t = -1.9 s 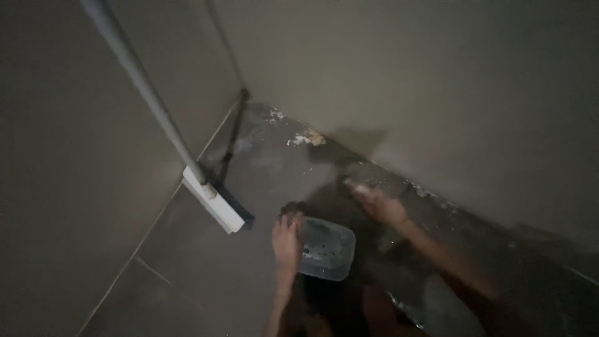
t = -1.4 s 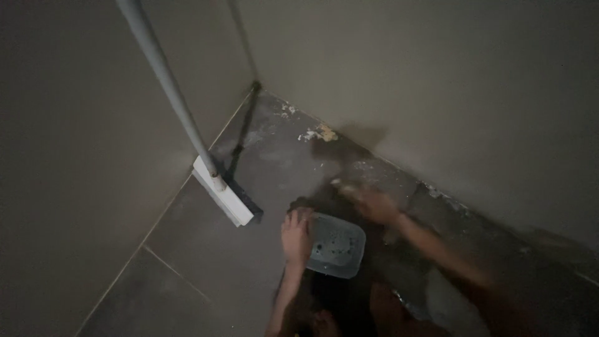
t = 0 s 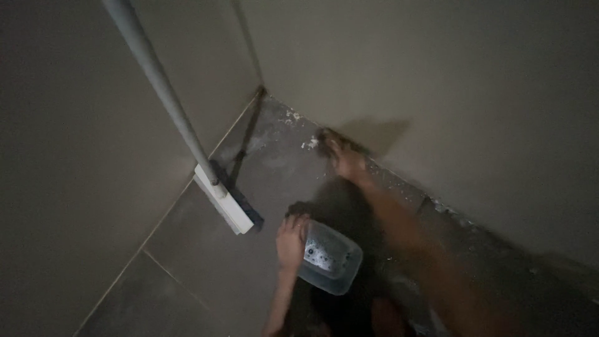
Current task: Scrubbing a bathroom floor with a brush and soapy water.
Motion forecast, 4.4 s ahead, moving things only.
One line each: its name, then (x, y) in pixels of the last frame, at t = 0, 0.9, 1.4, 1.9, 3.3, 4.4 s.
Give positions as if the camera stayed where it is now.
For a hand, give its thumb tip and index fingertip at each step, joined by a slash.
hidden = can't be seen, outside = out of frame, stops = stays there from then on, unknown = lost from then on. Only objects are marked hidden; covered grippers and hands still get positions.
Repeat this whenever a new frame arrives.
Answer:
wooden scrub brush: (333, 147) (345, 181) (340, 164) (334, 156) (360, 213) (360, 213)
clear plastic tub: (328, 257) (330, 255) (330, 257) (329, 260) (324, 257) (290, 322)
left hand: (302, 226)/(305, 214) (303, 229)/(307, 215) (302, 231)/(306, 216) (304, 227)/(308, 216) (309, 223)/(308, 215) outside
right hand: (334, 157)/(331, 139) (345, 191)/(342, 167) (338, 179)/(335, 161) (335, 170)/(332, 154) (347, 226)/(348, 213) outside

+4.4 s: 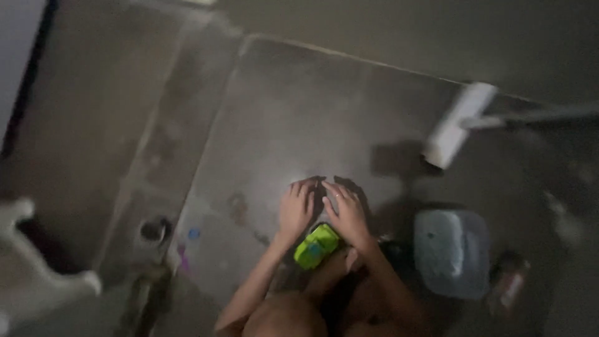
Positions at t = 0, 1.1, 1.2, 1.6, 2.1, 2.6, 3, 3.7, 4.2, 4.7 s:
purple toothbrush: (183, 258) (183, 258) (183, 258) (194, 271) (214, 229) (364, 182) (470, 221) (541, 304) (557, 294) (568, 293)
clear plastic tub: (451, 253) (451, 253) (451, 253) (451, 253) (451, 253) (451, 253) (451, 253) (431, 269) (435, 266) (439, 270)
left hand: (311, 196)/(310, 185) (198, 285)/(183, 285) (200, 285)/(187, 283) (201, 288)/(194, 287) (218, 242)/(221, 243) (351, 199)/(350, 190) (447, 223)/(451, 215) (469, 283)/(469, 263) (474, 281)/(478, 261) (477, 285)/(477, 264)
right hand: (325, 201)/(325, 185) (227, 293)/(214, 289) (225, 294)/(212, 291) (228, 292)/(216, 289) (243, 261)/(236, 253) (357, 187)/(353, 183) (468, 233)/(466, 220) (525, 309)/(546, 304) (548, 302)/(543, 304) (565, 299)/(555, 302)

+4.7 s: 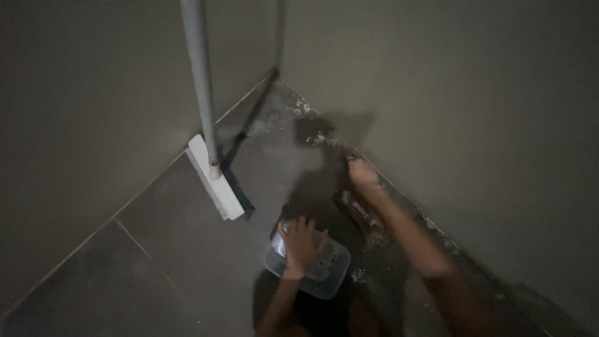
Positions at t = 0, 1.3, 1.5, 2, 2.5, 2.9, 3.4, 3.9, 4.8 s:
purple toothbrush: (350, 157) (349, 154) (347, 154) (346, 152) (335, 144) (335, 159) (346, 154) (351, 164) (349, 154)
clear plastic tub: (309, 260) (302, 264) (299, 265) (299, 262) (308, 269) (306, 274) (307, 267) stops
left hand: (326, 233)/(313, 222) (321, 237)/(307, 225) (319, 238)/(306, 225) (319, 236)/(308, 222) (324, 243)/(315, 234) (326, 246)/(312, 232) stops
right hand: (354, 161)/(355, 167) (355, 162)/(350, 149) (353, 162)/(350, 150) (348, 156)/(349, 155) (337, 149)/(340, 148) (336, 165)/(338, 167) (349, 173)/(352, 174) (353, 172)/(354, 171) (358, 158)/(363, 161)

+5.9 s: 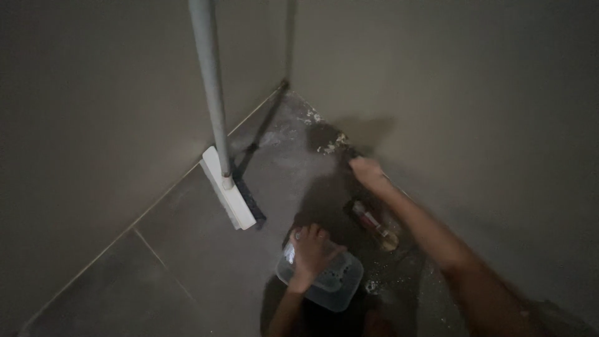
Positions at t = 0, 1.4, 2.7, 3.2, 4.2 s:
right hand: (358, 162)/(360, 163) (356, 147)/(359, 147) (361, 147)/(362, 148) (354, 156)/(355, 153) (352, 162)/(354, 164)

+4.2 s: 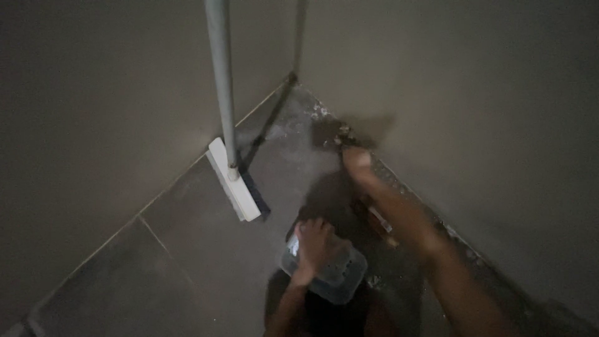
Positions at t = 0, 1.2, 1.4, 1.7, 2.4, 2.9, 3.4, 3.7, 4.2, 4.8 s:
wooden scrub brush: (379, 222) (346, 207) (293, 243) (294, 243) (297, 189) (299, 131) (321, 147) (319, 156) (324, 145) (375, 192)
purple toothbrush: (345, 147) (329, 176) (329, 176) (329, 176) (329, 176) (329, 176) hidden hidden hidden (340, 171)
clear plastic tub: (325, 265) (313, 242) (298, 242) (306, 244) (318, 240) (322, 237) (316, 235) (311, 233) stops
left hand: (346, 242)/(329, 231) (299, 211)/(300, 206) (270, 209)/(279, 203) (275, 218)/(278, 212) (284, 214)/(290, 209) (287, 217)/(291, 207) (280, 212)/(284, 201) (277, 211)/(280, 200) (278, 208)/(279, 197) (276, 206)/(278, 196)
right hand: (349, 152)/(351, 153) (349, 216)/(360, 194) (311, 250)/(317, 227) (301, 249)/(297, 228) (321, 188)/(313, 170) (316, 139)/(316, 112) (325, 152)/(324, 136) (324, 158)/(323, 142) (330, 148)/(327, 132) (343, 182)/(347, 172)

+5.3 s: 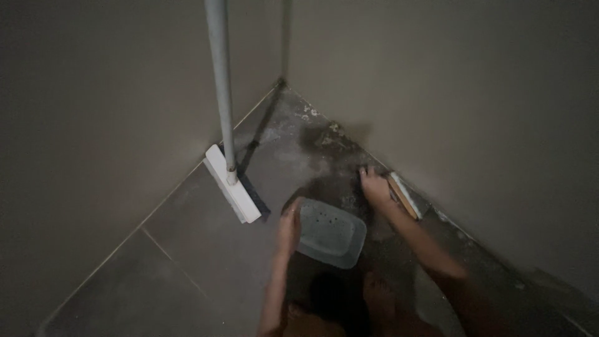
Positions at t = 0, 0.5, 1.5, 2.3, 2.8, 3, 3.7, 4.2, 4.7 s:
purple toothbrush: (363, 171) (345, 152) (336, 154) (341, 154) (346, 161) (342, 159) (334, 150) (339, 151) (340, 154)
left hand: (297, 210)/(300, 198) (297, 209)/(303, 198) (296, 217)/(302, 200) (298, 207)/(302, 194) (297, 216)/(302, 193) (310, 205)/(308, 189) (322, 203)/(313, 196) (322, 204)/(315, 198) (324, 208)/(317, 206)
right hand: (367, 179)/(366, 171) (345, 158)/(347, 157) (344, 162)/(345, 162) (345, 158)/(348, 158) (347, 167)/(343, 158) (344, 167)/(345, 165) (341, 155)/(342, 155) (344, 157)/(345, 155) (345, 158)/(348, 157)

